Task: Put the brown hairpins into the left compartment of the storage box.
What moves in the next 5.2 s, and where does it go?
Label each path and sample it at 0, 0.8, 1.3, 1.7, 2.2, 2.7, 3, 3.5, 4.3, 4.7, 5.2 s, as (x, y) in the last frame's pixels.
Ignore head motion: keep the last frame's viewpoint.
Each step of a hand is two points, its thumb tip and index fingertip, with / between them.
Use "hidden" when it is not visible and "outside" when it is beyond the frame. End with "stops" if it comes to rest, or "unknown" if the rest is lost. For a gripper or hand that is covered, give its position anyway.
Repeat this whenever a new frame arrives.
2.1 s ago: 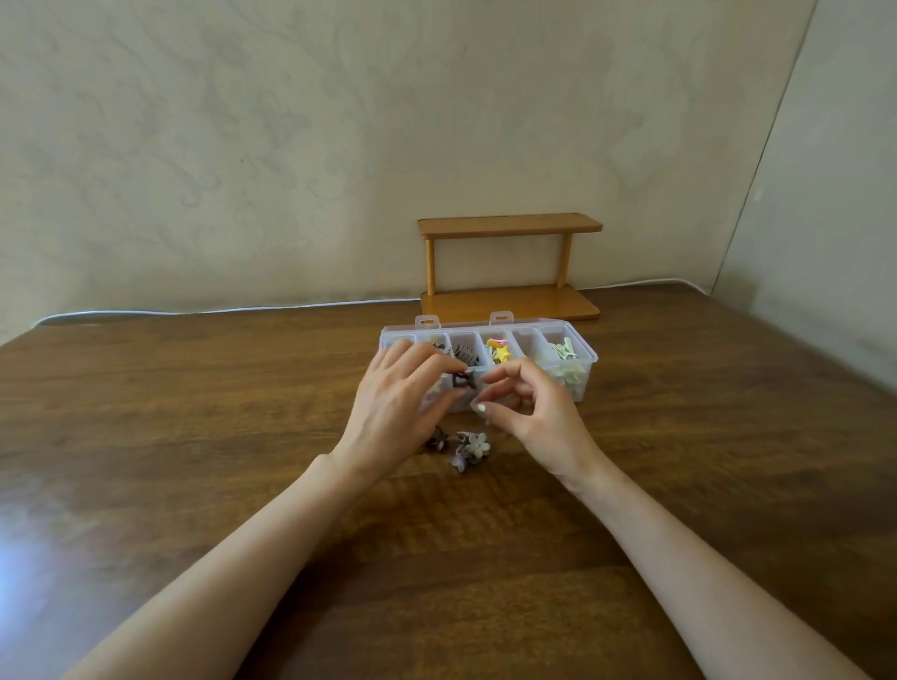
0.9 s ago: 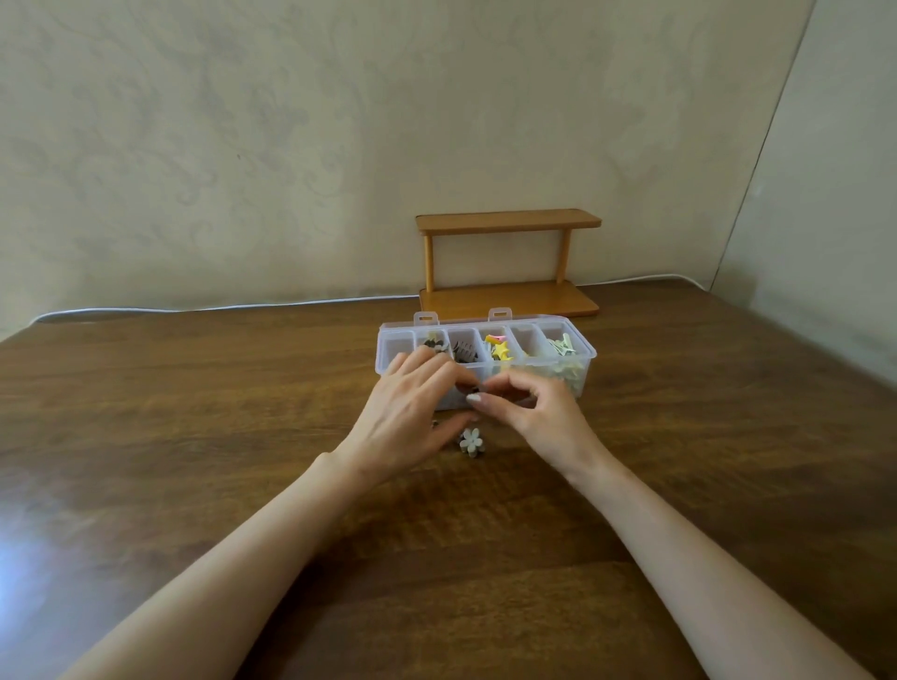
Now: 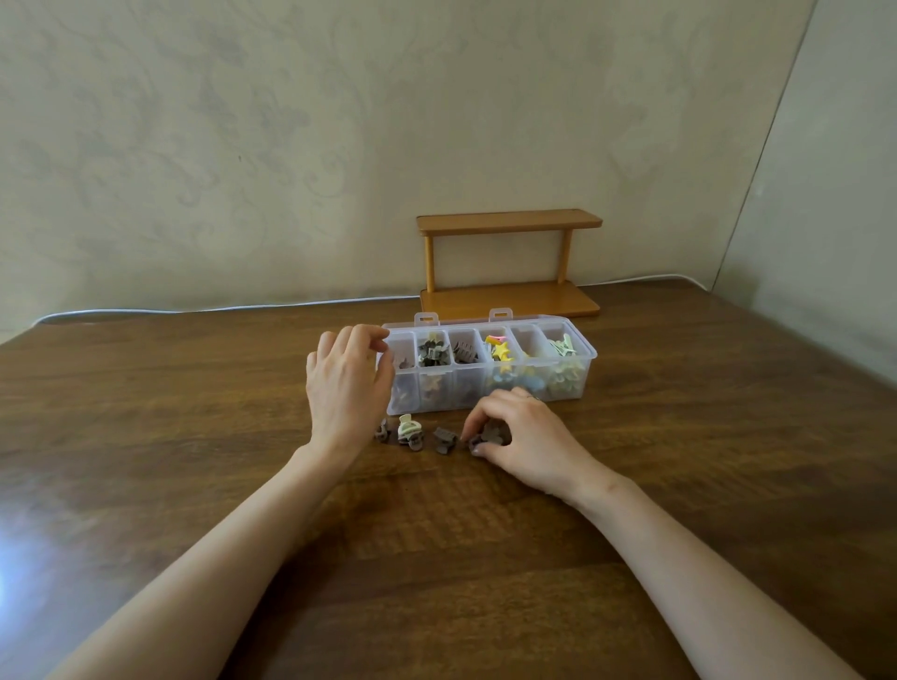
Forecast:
small brown hair clip: (478, 442) (466, 405) (393, 329) (404, 364) hidden hidden hidden hidden hidden hidden hidden
small brown hair clip: (444, 440) (444, 440) (444, 440) (445, 437) (448, 403) (384, 339) (399, 359) hidden hidden hidden hidden
cream hair clip: (408, 428) (408, 428) (408, 428) (408, 428) (408, 428) (408, 428) (408, 428) (408, 428) (397, 388) (387, 334) (395, 352)
small brown hair clip: (415, 442) (415, 442) (415, 442) (415, 442) (415, 442) (415, 442) (415, 442) (415, 442) (424, 451) (431, 456) (449, 441)
left hand: (386, 349)/(382, 336) (474, 411)/(470, 393) (397, 330)/(389, 322) (384, 326)/(384, 318) (447, 421)/(458, 395) (396, 345)/(385, 334) (400, 331)/(393, 318) (399, 413)/(416, 397) (403, 405)/(403, 378) (394, 331)/(382, 318) (367, 352)/(360, 346)
right hand: (468, 446)/(459, 437) (469, 405)/(476, 380) (433, 436)/(438, 408) (434, 441)/(441, 420) (449, 405)/(444, 400) (462, 408)/(454, 405) (462, 408)/(452, 409) (455, 424)/(450, 421) (423, 464)/(423, 436) (427, 463)/(433, 453) (447, 446)/(423, 426)

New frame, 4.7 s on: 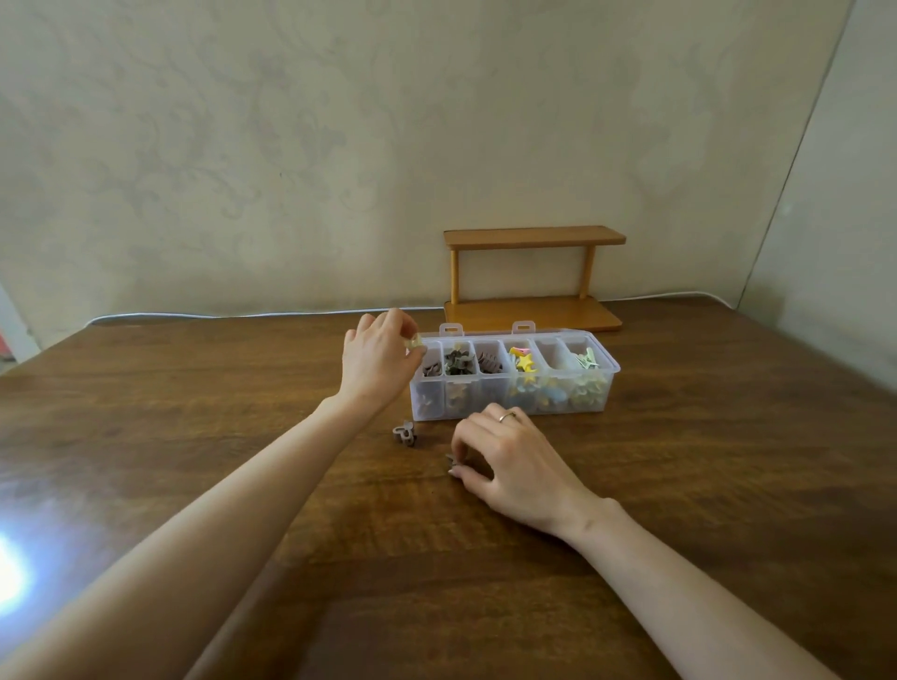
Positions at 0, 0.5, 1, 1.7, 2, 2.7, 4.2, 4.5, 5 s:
cream hair clip: (415, 344) (422, 360) stops
small brown hair clip: (455, 461) (473, 448) (503, 428) (428, 368) hidden hidden hidden hidden hidden
small gray-brown hair clip: (405, 433) (405, 433) (398, 434) (369, 391) (373, 391) (409, 370) hidden hidden hidden
pale flower-shaped hair clip: (511, 450) (511, 450) (511, 450) (511, 450) (511, 450) (511, 450) (517, 415) (512, 415) (511, 386)
left hand: (422, 340)/(411, 328) (397, 359)/(391, 354) (424, 442)/(409, 420) (382, 401)/(379, 380) (384, 401)/(383, 384) (418, 378)/(407, 362) (415, 363)/(463, 340) (419, 353)/(458, 346) (420, 360)/(465, 348)
right hand: (452, 468)/(458, 458) (471, 452)/(448, 432) (479, 440)/(480, 430) (431, 335)/(420, 325) (471, 346)/(462, 338) (492, 466)/(487, 436) (519, 420)/(510, 413) (516, 419)/(509, 410) (518, 387)/(518, 382)

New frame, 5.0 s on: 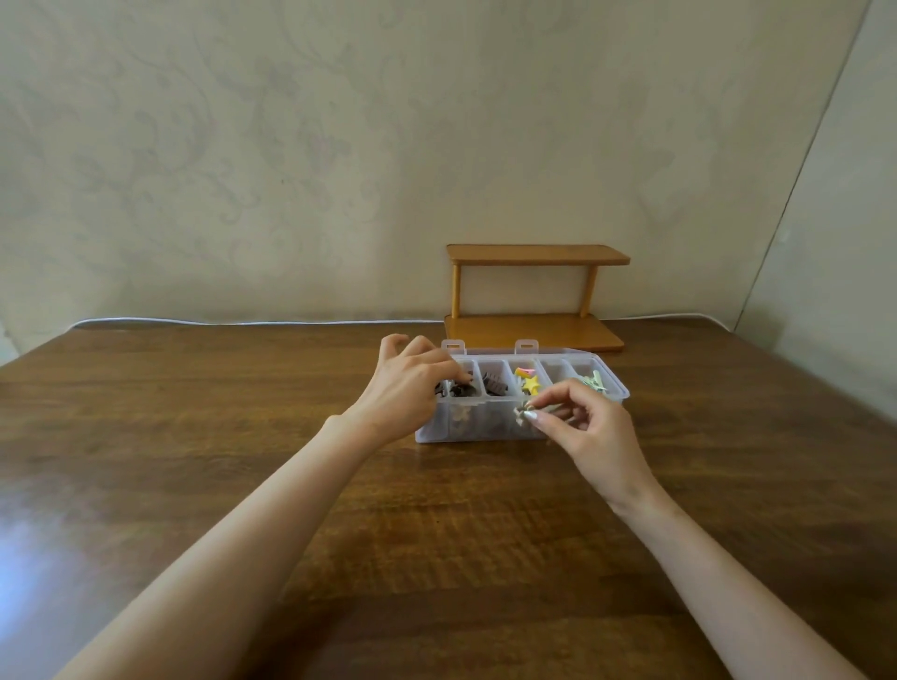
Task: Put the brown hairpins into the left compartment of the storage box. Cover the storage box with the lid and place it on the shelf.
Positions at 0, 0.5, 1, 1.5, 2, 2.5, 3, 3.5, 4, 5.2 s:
pale flower-shaped hair clip: (524, 414) (490, 367) (463, 372) (462, 374) (462, 374) (462, 374) (462, 374) (462, 374) hidden hidden
left hand: (426, 379)/(471, 368) (434, 373)/(469, 372) (411, 354)/(408, 340) (414, 355)/(411, 351) (412, 355)/(411, 351) (413, 357)/(410, 350) (414, 361)/(406, 341) (389, 331)/(415, 331) (422, 370)/(412, 350) (431, 371)/(431, 352)
right hand: (528, 413)/(529, 408) (494, 363)/(495, 361) (490, 361)/(471, 377) (467, 373)/(458, 353) (460, 375)/(452, 363) (458, 378)/(455, 350) (613, 330)/(595, 341) (645, 313)/(597, 329) (612, 372)/(598, 348) (608, 368)/(589, 360)

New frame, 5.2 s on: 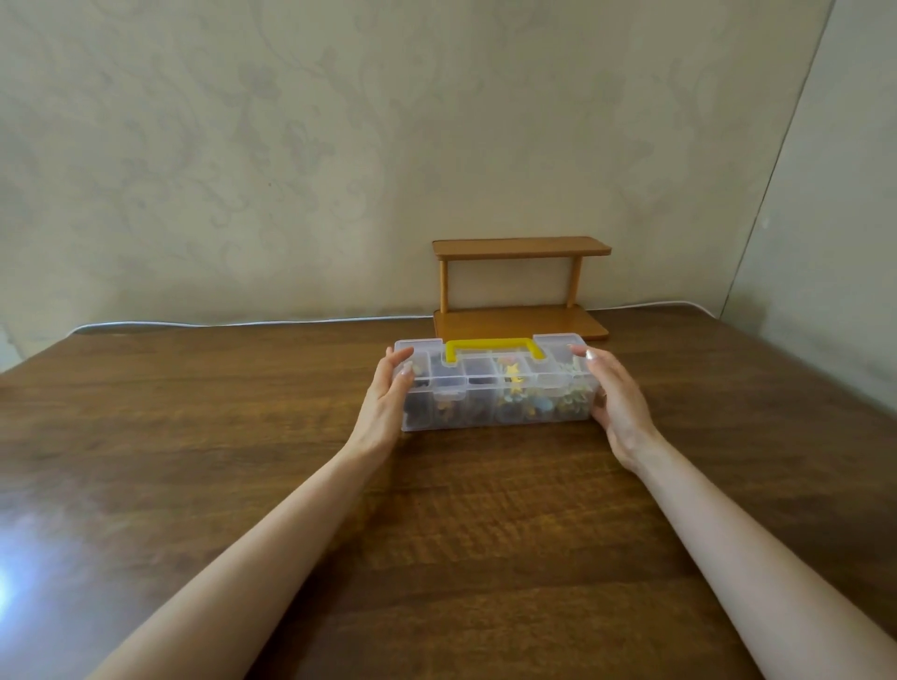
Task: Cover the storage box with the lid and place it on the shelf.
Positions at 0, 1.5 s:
clear plastic storage box with yellow handle: (496, 383) (519, 307)
left hand: (412, 362)/(414, 345) (471, 302)/(452, 297)
right hand: (583, 355)/(566, 348) (575, 297)/(582, 303)

